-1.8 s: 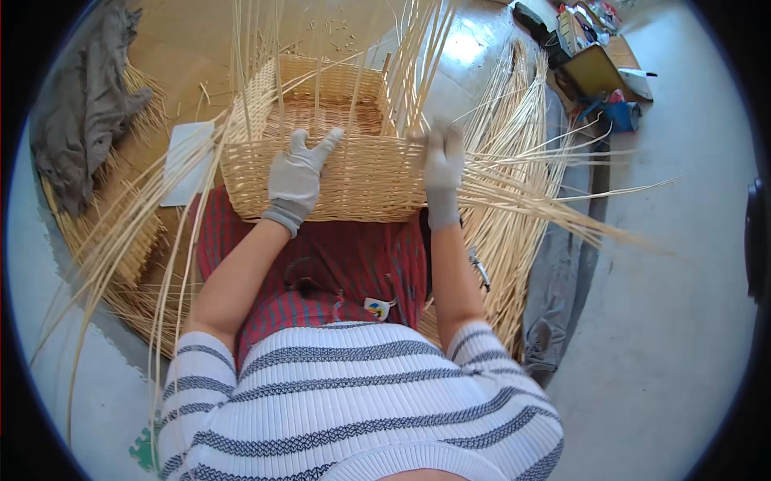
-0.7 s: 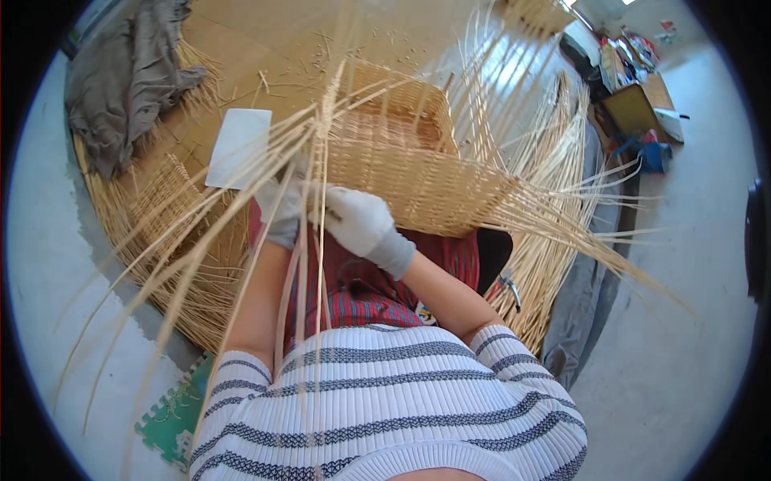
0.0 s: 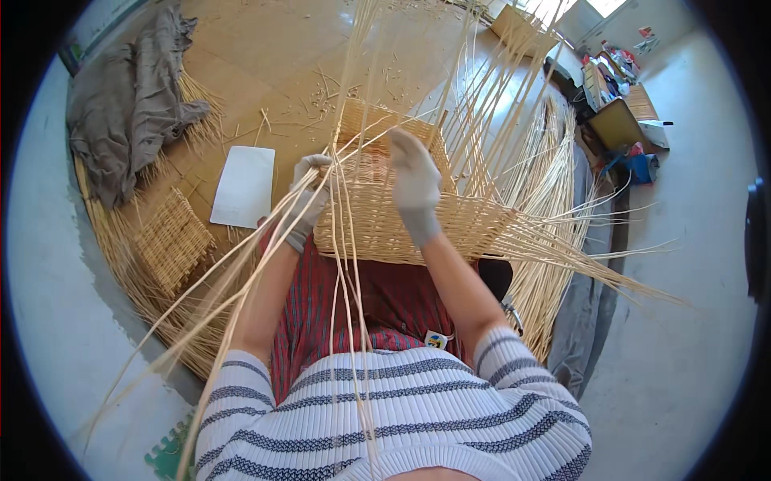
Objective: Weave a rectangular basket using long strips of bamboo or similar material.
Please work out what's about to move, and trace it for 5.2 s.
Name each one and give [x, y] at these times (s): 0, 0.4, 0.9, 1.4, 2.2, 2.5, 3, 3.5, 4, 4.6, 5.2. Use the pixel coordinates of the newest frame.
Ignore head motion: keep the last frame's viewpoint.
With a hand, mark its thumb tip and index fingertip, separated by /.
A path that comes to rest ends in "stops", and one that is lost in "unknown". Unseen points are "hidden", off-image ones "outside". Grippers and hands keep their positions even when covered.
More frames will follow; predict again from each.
left hand: [338, 180]/[331, 164] [325, 174]/[319, 162] [329, 168]/[322, 159] [329, 169]/[308, 147] [368, 210]/[390, 174] [385, 200]/[399, 175] [411, 206]/[436, 181] [457, 220]/[481, 193] [361, 225]/[364, 202] [307, 197]/[307, 174] [315, 206]/[299, 166]
right hand: [398, 150]/[397, 130] [360, 118]/[356, 111] [367, 156]/[383, 108] [398, 178]/[399, 170] [433, 123]/[445, 91] [476, 211]/[471, 202] [490, 161]/[501, 140] [544, 203]/[555, 209] [489, 190]/[496, 177] [333, 115]/[377, 126] [331, 114]/[351, 112]

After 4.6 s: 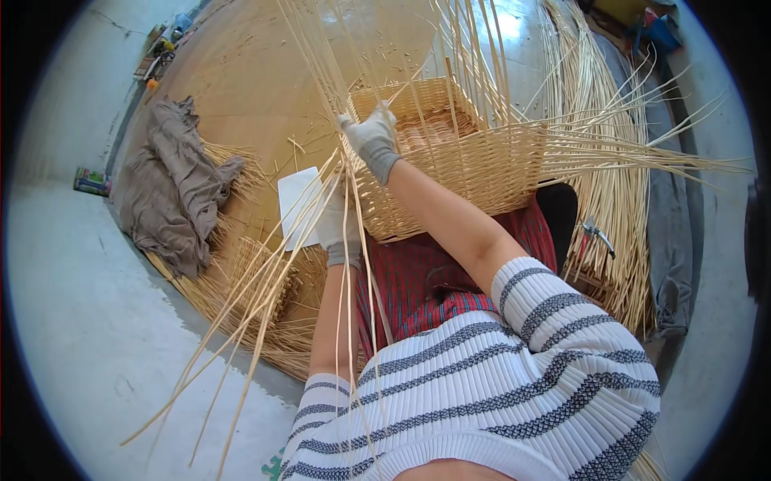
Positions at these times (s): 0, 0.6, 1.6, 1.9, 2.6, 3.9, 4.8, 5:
left hand: [353, 195]/[343, 175] [364, 200]/[334, 171] [382, 156]/[379, 157] [381, 156]/[364, 143] [477, 156]/[492, 119] [348, 179]/[339, 161] [402, 180]/[382, 159] [417, 183]/[414, 142]
right hand: [340, 116]/[389, 104] [335, 117]/[355, 105] [415, 116]/[412, 105] [455, 125]/[452, 112] [514, 96]/[512, 76] [379, 236]/[358, 231] [462, 141]/[456, 128] [427, 92]/[422, 61]

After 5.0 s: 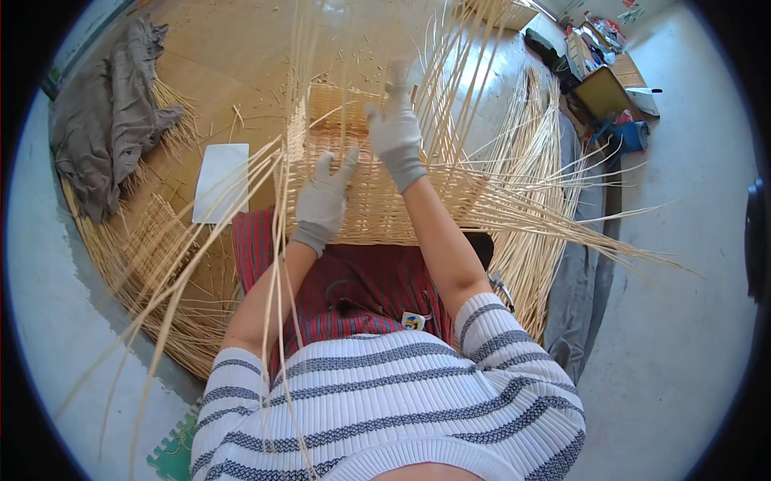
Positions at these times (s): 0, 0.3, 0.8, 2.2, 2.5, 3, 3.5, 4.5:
left hand: [343, 194]/[356, 154] [384, 193]/[406, 157] [378, 196]/[392, 166] [330, 199]/[328, 150] [325, 193]/[330, 150] [369, 187]/[387, 152] [267, 173]/[263, 173] [252, 195]/[269, 185]
right hand: [391, 112]/[402, 82] [441, 156]/[449, 139] [451, 188]/[464, 158] [368, 131]/[370, 123] [401, 126]/[417, 104] [444, 143]/[441, 118] [361, 226]/[353, 214] [258, 225]/[248, 207]

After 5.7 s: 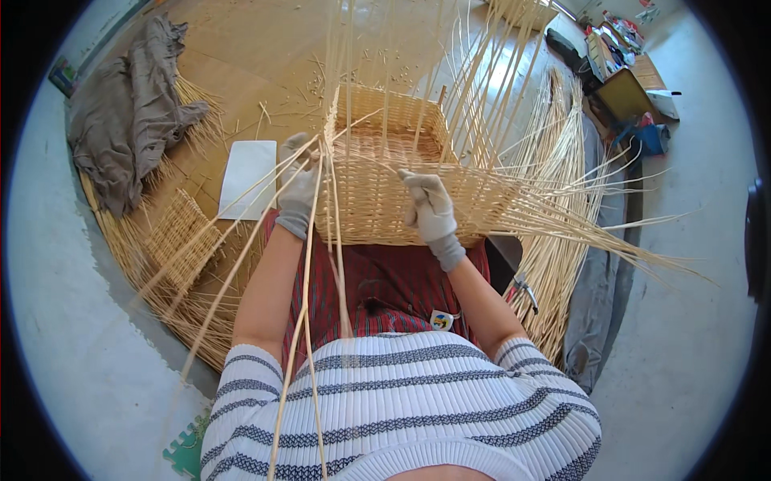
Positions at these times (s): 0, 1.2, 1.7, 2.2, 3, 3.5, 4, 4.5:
left hand: [329, 153]/[321, 150] [424, 189]/[447, 162] [301, 148]/[307, 160] [312, 155]/[311, 153] [320, 170]/[311, 157] [354, 193]/[363, 151] [411, 190]/[426, 150] [328, 181]/[319, 174]
right hand: [424, 179]/[423, 166] [501, 206]/[512, 189] [331, 97]/[365, 103] [333, 92]/[357, 95] [374, 128]/[354, 134] [383, 103]/[391, 80] [461, 124]/[470, 93] [347, 240]/[340, 220]

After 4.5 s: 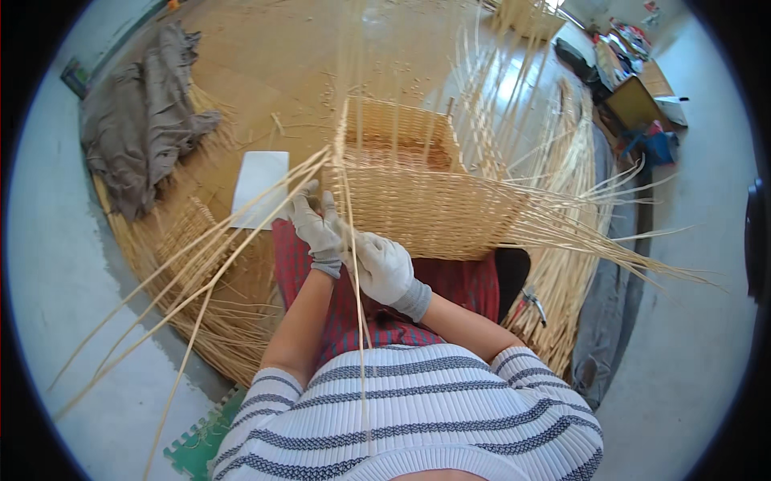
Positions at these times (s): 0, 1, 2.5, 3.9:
left hand: [331, 193]/[321, 186] [311, 172]/[317, 163] [382, 194]/[373, 169] [366, 163]/[332, 170]
right hand: [349, 253]/[342, 232] [329, 239]/[325, 227] [442, 220]/[434, 198] [402, 141]/[402, 109]

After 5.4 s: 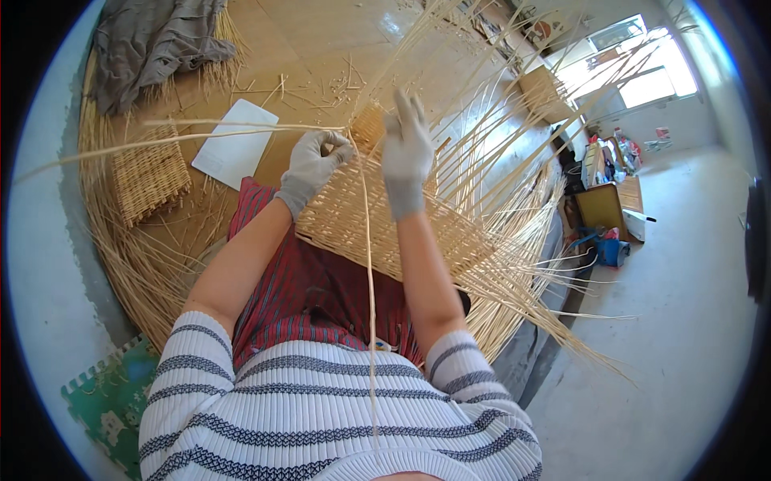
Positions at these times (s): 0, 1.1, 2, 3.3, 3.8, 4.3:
rectangular woven wicker basket: [392, 210] [410, 168] [415, 174] [422, 183] stops
small tape measure: [382, 345] [382, 345] [382, 345] [368, 311] [347, 288] [383, 269]
red-handled pruning shears: hidden hidden hidden hidden [439, 338] [439, 362]
left hand: [351, 152]/[345, 147] [354, 86]/[368, 69] [361, 85]/[373, 70] [362, 311]/[357, 307] [351, 259]/[352, 267] [396, 235]/[396, 247]
right hand: [399, 125]/[409, 95] [373, 186]/[384, 170] [383, 128]/[401, 99] [457, 327]/[466, 320] [424, 341]/[454, 343] [436, 355]/[435, 356]

